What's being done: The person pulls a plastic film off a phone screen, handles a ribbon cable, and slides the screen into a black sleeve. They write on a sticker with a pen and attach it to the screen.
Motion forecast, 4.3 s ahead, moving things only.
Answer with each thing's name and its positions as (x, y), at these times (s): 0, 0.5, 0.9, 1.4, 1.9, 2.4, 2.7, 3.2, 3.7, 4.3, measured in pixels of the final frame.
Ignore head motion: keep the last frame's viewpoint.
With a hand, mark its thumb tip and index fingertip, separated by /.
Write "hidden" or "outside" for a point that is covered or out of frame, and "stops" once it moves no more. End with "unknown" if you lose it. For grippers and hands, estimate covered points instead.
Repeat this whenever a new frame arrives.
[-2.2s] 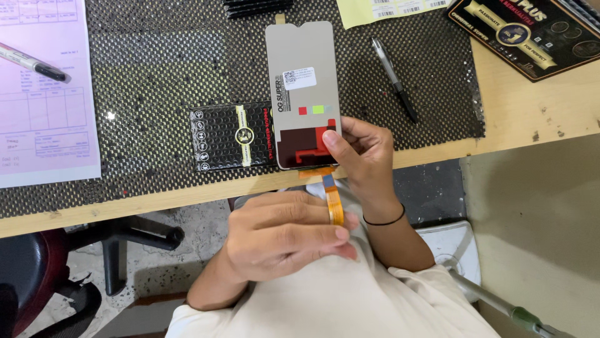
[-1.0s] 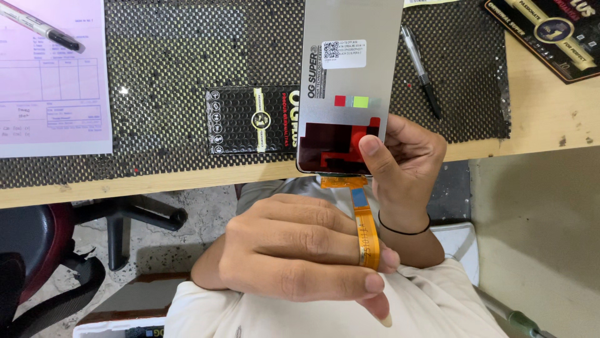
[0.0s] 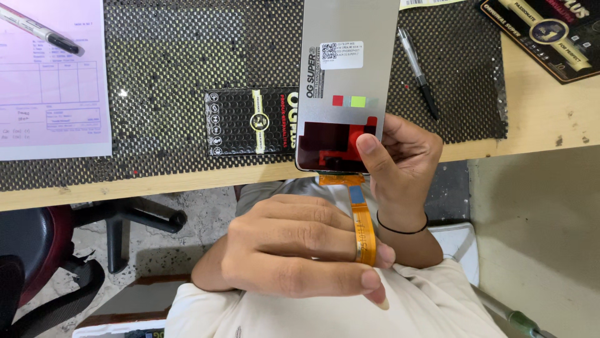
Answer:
phone screen with orange ribbon cable: (347, 75) (345, 75) (345, 75) (348, 75) (347, 74) (344, 75) (343, 76) (342, 76) (342, 74) (327, 74)
left hand: (371, 290)/(375, 276) (365, 285)/(368, 271) (355, 268)/(367, 268) (363, 273)/(365, 268) (353, 257)/(372, 250) (364, 269)/(374, 261) (363, 268)/(375, 263) (365, 267)/(359, 265) (340, 249)/(336, 244) (350, 190)/(354, 183)
right hand: (364, 134)/(353, 124) (363, 133)/(352, 121) (359, 135)/(353, 117) (360, 133)/(352, 119) (361, 130)/(351, 120) (359, 133)/(350, 117) (360, 133)/(349, 121) (357, 130)/(348, 120) (361, 130)/(348, 124) (348, 124)/(337, 117)

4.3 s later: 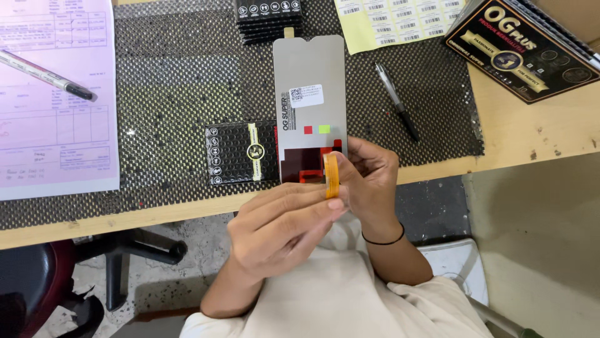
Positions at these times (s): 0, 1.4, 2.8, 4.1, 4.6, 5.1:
phone screen with orange ribbon cable: (311, 111) (319, 112) (239, 131) outside stops
black OG Plus sleeve: (248, 152) (248, 152) (282, 121) (36, 126) stops
black OG Plus sleeve: hidden hidden outside outside outside (326, 118)
left hand: (336, 211)/(338, 204) (313, 217)/(255, 191) (234, 138)/(211, 92) (253, 146)/(246, 103) outside (276, 141)/(281, 129)
right hand: (334, 151)/(324, 146) (342, 150)/(332, 142) (285, 172)/(304, 114) (294, 183)/(281, 164) (317, 180)/(305, 166) (416, 144)/(423, 95)

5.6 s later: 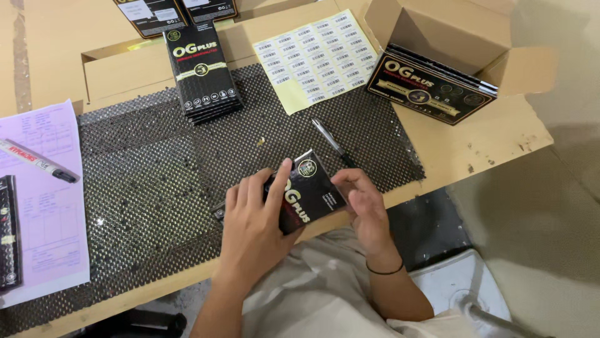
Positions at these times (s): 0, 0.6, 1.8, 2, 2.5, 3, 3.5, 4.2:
black OG Plus sleeve: (286, 200) (265, 194) (225, 182) stops
phone screen with orange ribbon cable: hidden (357, 163) (291, 173) (293, 175) (285, 173) (266, 173) (280, 164) (306, 136)
left hand: (303, 219)/(288, 164) (290, 225)/(274, 173) (299, 208)/(295, 188) (297, 210)/(294, 186) (293, 214)/(287, 187) (297, 230)/(274, 190) (305, 233)/(258, 176) (317, 218)/(326, 214)
right hand: (353, 190)/(334, 181) (407, 154)/(385, 160) (306, 193)/(306, 183) (306, 192)/(329, 152) (307, 201)/(312, 204) (338, 216)/(319, 198) (308, 209)/(304, 204) (327, 188)/(320, 187)

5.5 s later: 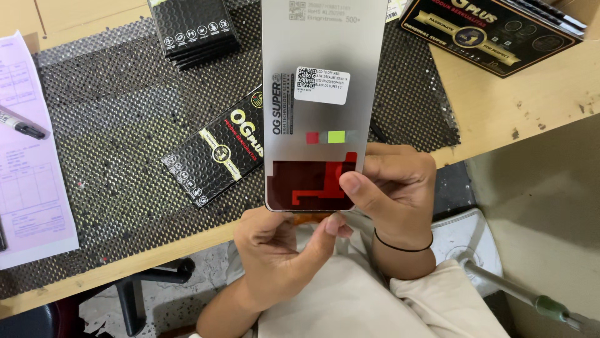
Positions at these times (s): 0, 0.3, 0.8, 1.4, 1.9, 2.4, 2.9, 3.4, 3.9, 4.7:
phone screen with orange ribbon cable: (319, 99) (313, 96) (260, 92) (228, 89) (248, 91) (276, 54) (273, 58) (272, 67) (266, 68) (242, 171)
left hand: (337, 216)/(336, 214) (337, 216)/(335, 218) (300, 207)/(306, 201) (246, 204)/(284, 188) (298, 198)/(304, 195) (311, 227)/(302, 196) (331, 281)/(331, 268) (348, 305)/(332, 285) (346, 309)/(329, 290) (285, 260)/(290, 265)
right hand: (345, 171)/(367, 202) (338, 169)/(361, 202) (298, 154)/(305, 182) (274, 142)/(282, 173) (291, 144)/(303, 180) (316, 103)/(335, 146) (318, 96)/(329, 138) (317, 97)/(340, 144) (313, 100)/(332, 147) (295, 193)/(314, 232)

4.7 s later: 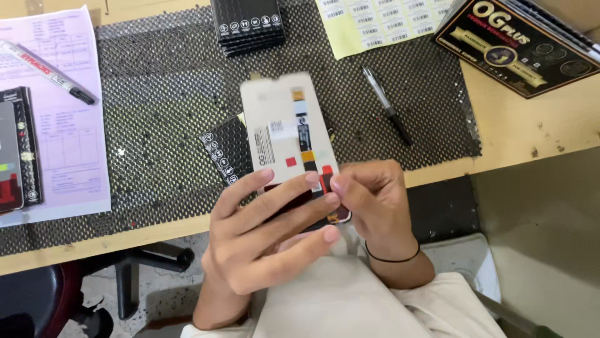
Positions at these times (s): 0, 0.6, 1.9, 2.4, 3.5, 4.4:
phone screen with orange ribbon cable: (292, 148) (291, 174) (344, 158) (272, 119) (288, 134) (278, 135)
clear printed plastic film: hidden hidden (345, 156) (325, 216) (351, 194) (344, 198)
left hand: (327, 231)/(335, 234) (329, 234)/(317, 203) (347, 214)/(340, 186) (304, 187)/(273, 157) (301, 193)/(260, 162) (301, 195)/(260, 160)
right hand: (336, 176)/(347, 216) (335, 178)/(339, 213) (392, 108)/(389, 108) (370, 244)/(373, 239) (414, 171)/(411, 166) (403, 172)/(400, 169)

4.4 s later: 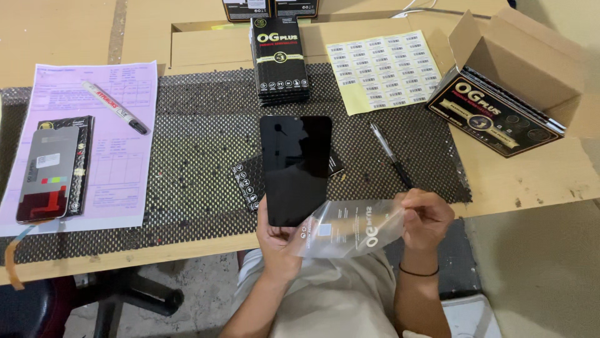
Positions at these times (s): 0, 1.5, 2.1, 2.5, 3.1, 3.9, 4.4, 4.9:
phone screen with orange ribbon cable: (295, 170) (286, 163) (276, 153) (322, 170) (339, 228) (337, 239) (347, 245) (347, 226)
clear printed plastic film: (351, 228) (351, 230) (282, 265) (353, 205) (341, 228) (341, 239) (341, 230) (350, 222)
left hand: (312, 224)/(276, 190) (311, 227)/(268, 191) (373, 289)/(382, 300) (297, 222)/(292, 187) (285, 213)/(312, 211) (296, 219)/(313, 231) (307, 226)/(328, 223) (299, 210)/(326, 201)
right hand: (403, 207)/(400, 205) (411, 218)/(409, 211) (307, 320)/(304, 322) (425, 190)/(425, 199) (411, 223)/(405, 214) (403, 256)/(397, 248) (404, 200)/(397, 201) (424, 220)/(421, 214)

